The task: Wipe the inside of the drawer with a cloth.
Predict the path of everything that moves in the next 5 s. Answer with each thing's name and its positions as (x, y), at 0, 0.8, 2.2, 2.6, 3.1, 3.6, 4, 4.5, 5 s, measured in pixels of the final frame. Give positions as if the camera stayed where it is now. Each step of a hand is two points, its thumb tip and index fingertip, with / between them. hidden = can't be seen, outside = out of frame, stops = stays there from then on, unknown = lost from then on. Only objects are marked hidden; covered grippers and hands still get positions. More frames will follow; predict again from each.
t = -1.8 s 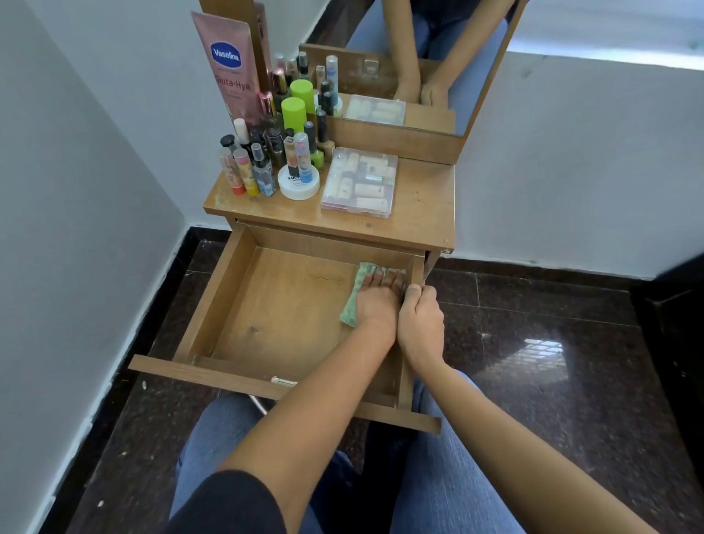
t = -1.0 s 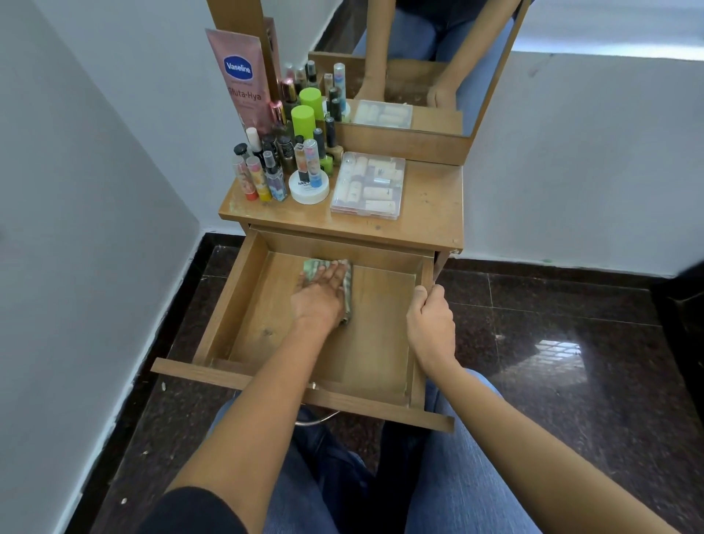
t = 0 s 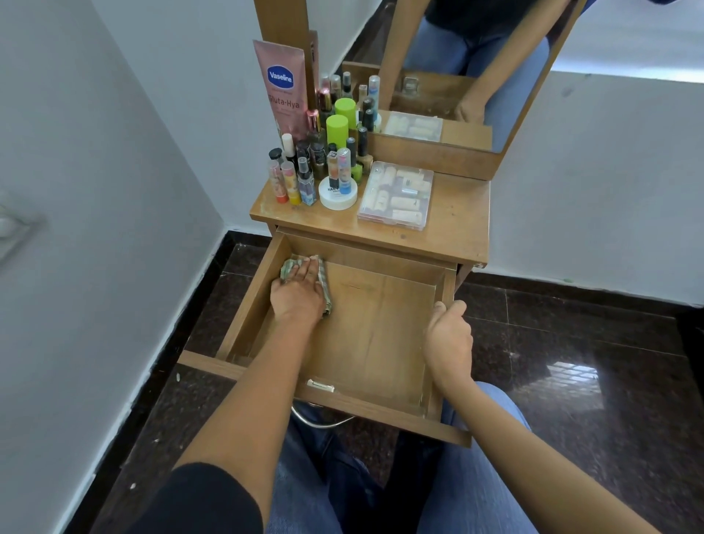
green checked cloth: (307, 280) (365, 293) (394, 343) (393, 367) (391, 363) (312, 343) (397, 368) (395, 345) (392, 326)
left hand: (314, 278)/(311, 251) (394, 297)/(389, 267) (379, 357)/(424, 345) (373, 368)/(397, 392) (362, 373)/(389, 399) (287, 352)/(321, 376) (385, 379)/(411, 406) (378, 352)/(419, 368) (388, 338)/(424, 332)
right hand: (442, 302)/(442, 313) (444, 300)/(444, 311) (456, 304)/(445, 314) stops

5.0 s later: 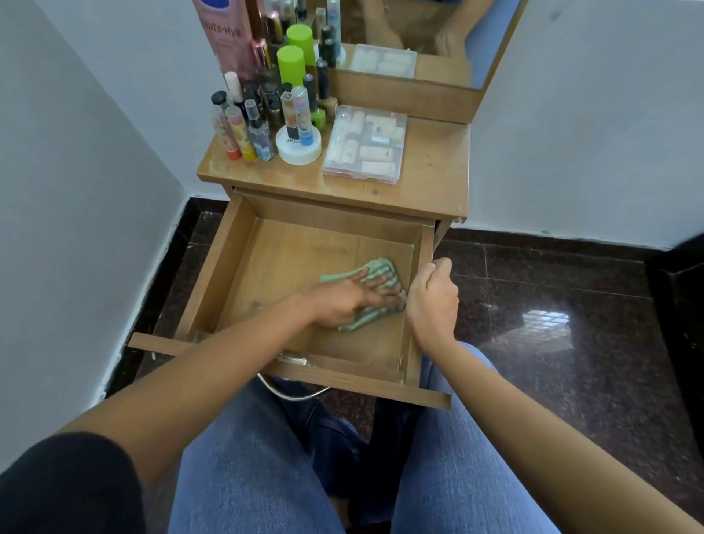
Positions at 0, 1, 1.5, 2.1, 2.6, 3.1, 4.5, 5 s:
green checked cloth: (368, 291) (387, 269) (389, 266) (356, 260) (290, 252) (286, 260) (257, 312) (261, 303)
left hand: (364, 303)/(403, 294) (393, 271)/(406, 242) (401, 268)/(407, 237) (364, 260)/(368, 232) (296, 242)/(286, 222) (221, 258)/(221, 230) (188, 273)/(191, 249) (191, 273)/(198, 251)
right hand: (433, 264)/(426, 274) (433, 264)/(425, 274) (431, 264)/(424, 273) (432, 265)/(424, 275) (432, 264)/(424, 272) (380, 283)/(366, 250) (272, 329)/(228, 305) (286, 307)/(232, 324)

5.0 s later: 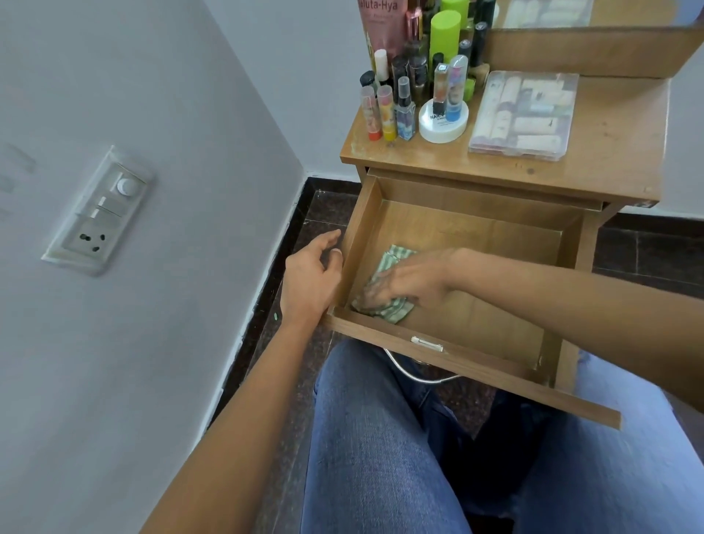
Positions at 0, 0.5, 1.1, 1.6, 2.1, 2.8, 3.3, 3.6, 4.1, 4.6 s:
green checked cloth: (389, 283) (424, 293) (485, 324) (472, 297) (403, 294) (364, 302) (362, 299) (377, 306) (409, 315) (474, 334)
right hand: (412, 289)/(361, 300) (440, 308)/(390, 317) (480, 298)/(457, 282) (469, 300)/(486, 255) (397, 287)/(384, 278) (337, 311)/(354, 278) (340, 311)/(361, 272) (358, 317)/(373, 273) (390, 321)/(406, 293) (451, 341)/(460, 304)

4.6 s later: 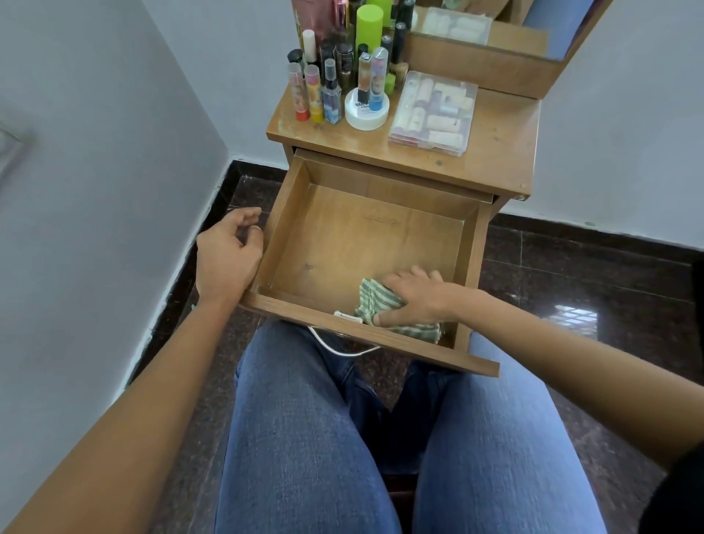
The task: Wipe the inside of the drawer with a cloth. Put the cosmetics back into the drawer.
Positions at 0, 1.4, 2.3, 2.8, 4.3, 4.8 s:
green checked cloth: (391, 307) (399, 317) (364, 264) (327, 212) (397, 279) (528, 146)
left hand: (250, 227)/(255, 210) (253, 228)/(255, 209) (251, 226)/(256, 207) (255, 227)/(258, 206) (301, 243)/(268, 212) (302, 242)/(272, 213)
right hand: (370, 314)/(379, 283) (388, 320)/(385, 299) (364, 282)/(352, 239) (324, 237)/(322, 205) (402, 278)/(411, 258) (537, 144)/(564, 135)

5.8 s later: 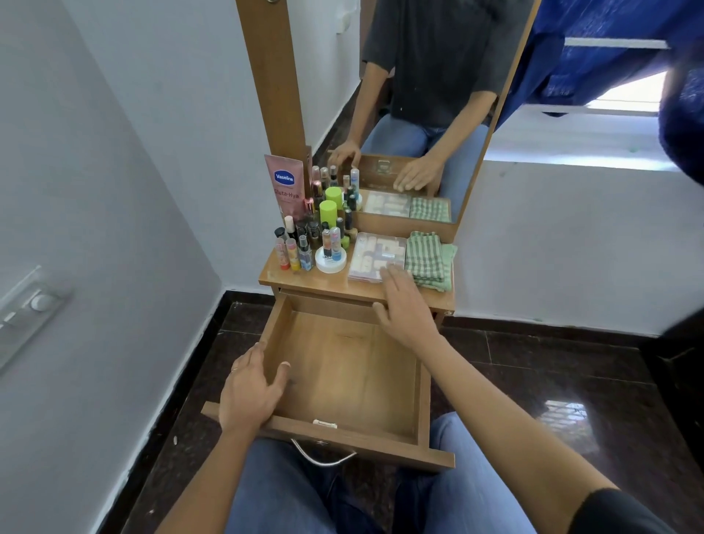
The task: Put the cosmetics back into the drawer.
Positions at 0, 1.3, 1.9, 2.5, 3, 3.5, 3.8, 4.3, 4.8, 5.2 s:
clear plastic cosmetics case: (377, 258) (373, 338) (383, 354) (392, 353) (383, 354) stops
blue lip balm tube with lilac cap: (336, 243) (336, 243) (336, 243) (336, 243) (336, 243) (336, 243) (335, 244) (318, 308) (306, 366) (271, 396)
left hand: (284, 360)/(261, 339) (342, 348)/(349, 352) (361, 367)/(354, 356) (365, 371)/(361, 351) (293, 354)/(282, 328) (268, 358)/(258, 339) (264, 358)/(256, 338) (245, 354)/(235, 328) (237, 357)/(231, 340) (239, 354)/(239, 340)
right hand: (379, 297)/(384, 266) (382, 364)/(364, 353) (423, 359)/(436, 335) (423, 360)/(437, 334) (418, 347)/(424, 321) (337, 242)/(344, 221) (333, 241)/(337, 231) (318, 308)/(317, 301) (304, 374)/(301, 367) (277, 404)/(266, 396)

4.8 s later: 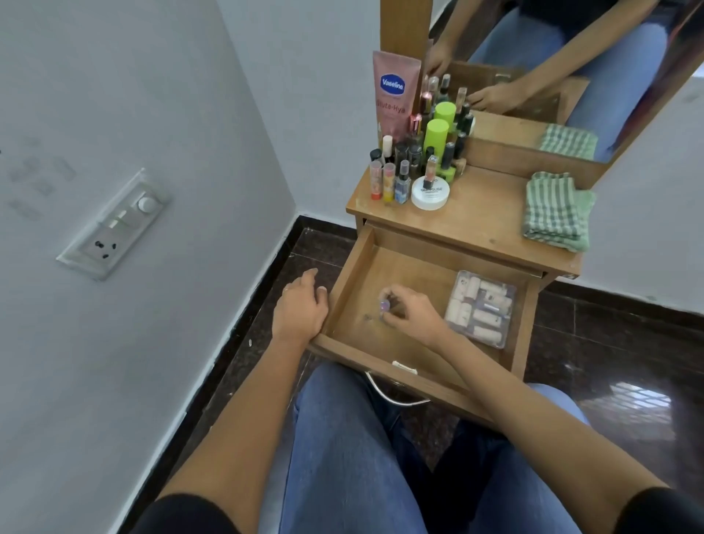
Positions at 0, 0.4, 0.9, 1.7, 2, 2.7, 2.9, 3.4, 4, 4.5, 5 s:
blue lip balm tube with lilac cap: (386, 306) (348, 329) (334, 324) stops
yellow lip balm tube with pink cap: (388, 183) (388, 183) (388, 183) (388, 183) (388, 183) (369, 305) (367, 326) (362, 335) (345, 328) stops
right hand: (385, 314)/(382, 307) (354, 338)/(344, 329) (333, 329)/(336, 325) (396, 165)/(400, 150) (389, 167)/(396, 150) (366, 306)/(368, 304) (370, 330)/(364, 326) (373, 340)/(359, 337) (357, 336)/(346, 329) (376, 191)/(374, 167) (385, 188)/(375, 169)

